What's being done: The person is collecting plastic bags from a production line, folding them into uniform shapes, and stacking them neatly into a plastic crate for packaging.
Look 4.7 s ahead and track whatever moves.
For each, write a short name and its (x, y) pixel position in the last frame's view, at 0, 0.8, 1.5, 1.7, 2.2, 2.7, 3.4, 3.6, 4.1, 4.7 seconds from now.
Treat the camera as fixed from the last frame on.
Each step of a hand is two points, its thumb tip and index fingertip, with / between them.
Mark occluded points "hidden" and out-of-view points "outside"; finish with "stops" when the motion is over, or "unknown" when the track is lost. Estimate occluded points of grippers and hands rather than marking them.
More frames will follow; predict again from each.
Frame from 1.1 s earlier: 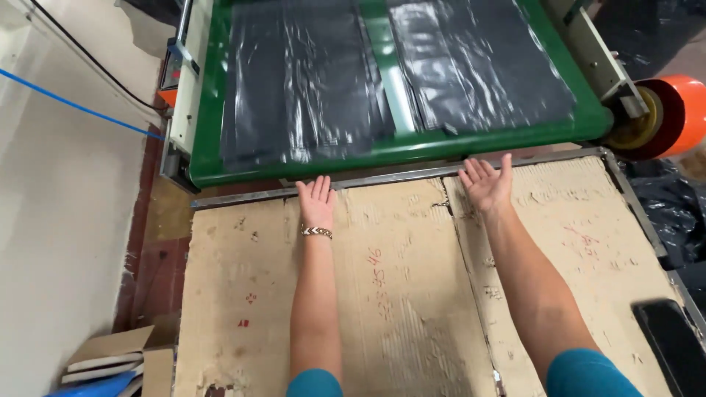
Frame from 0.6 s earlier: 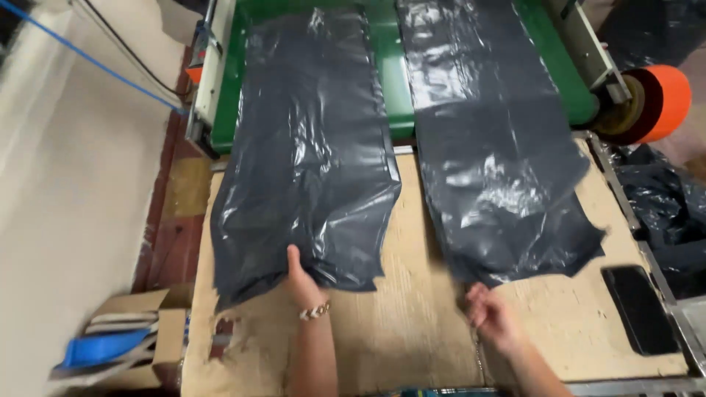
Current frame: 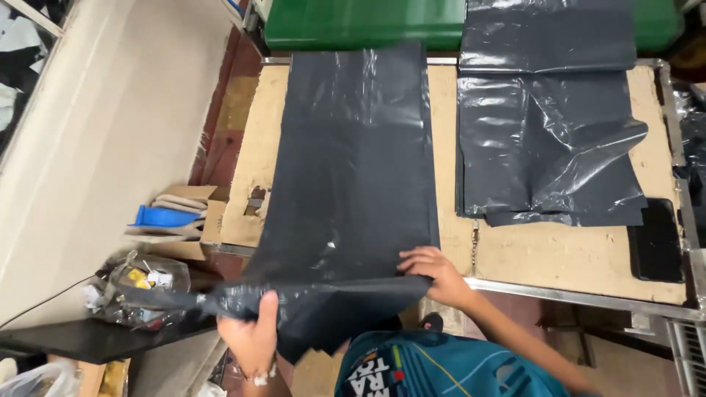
stack of black plastic bags: (347, 193) (350, 132) (346, 126) (344, 126) (346, 128) (347, 123) (351, 140) (339, 156) (346, 169) (351, 170)
left hand: (271, 288)/(259, 287) (287, 199)/(277, 204) (285, 203)/(280, 206) (291, 209)/(279, 207) (281, 207)/(280, 212) (307, 184)/(284, 162) (296, 114)/(337, 126) (277, 130)/(310, 136) (343, 163)/(336, 137) (307, 237)/(301, 232)
right hand: (408, 280)/(403, 275) (428, 176)/(437, 180) (413, 189)/(422, 188) (413, 192)/(421, 192) (424, 197)/(433, 197) (430, 150)/(442, 128) (403, 92)/(404, 89) (405, 162)/(402, 161) (358, 157)/(360, 137) (328, 234)/(334, 196)

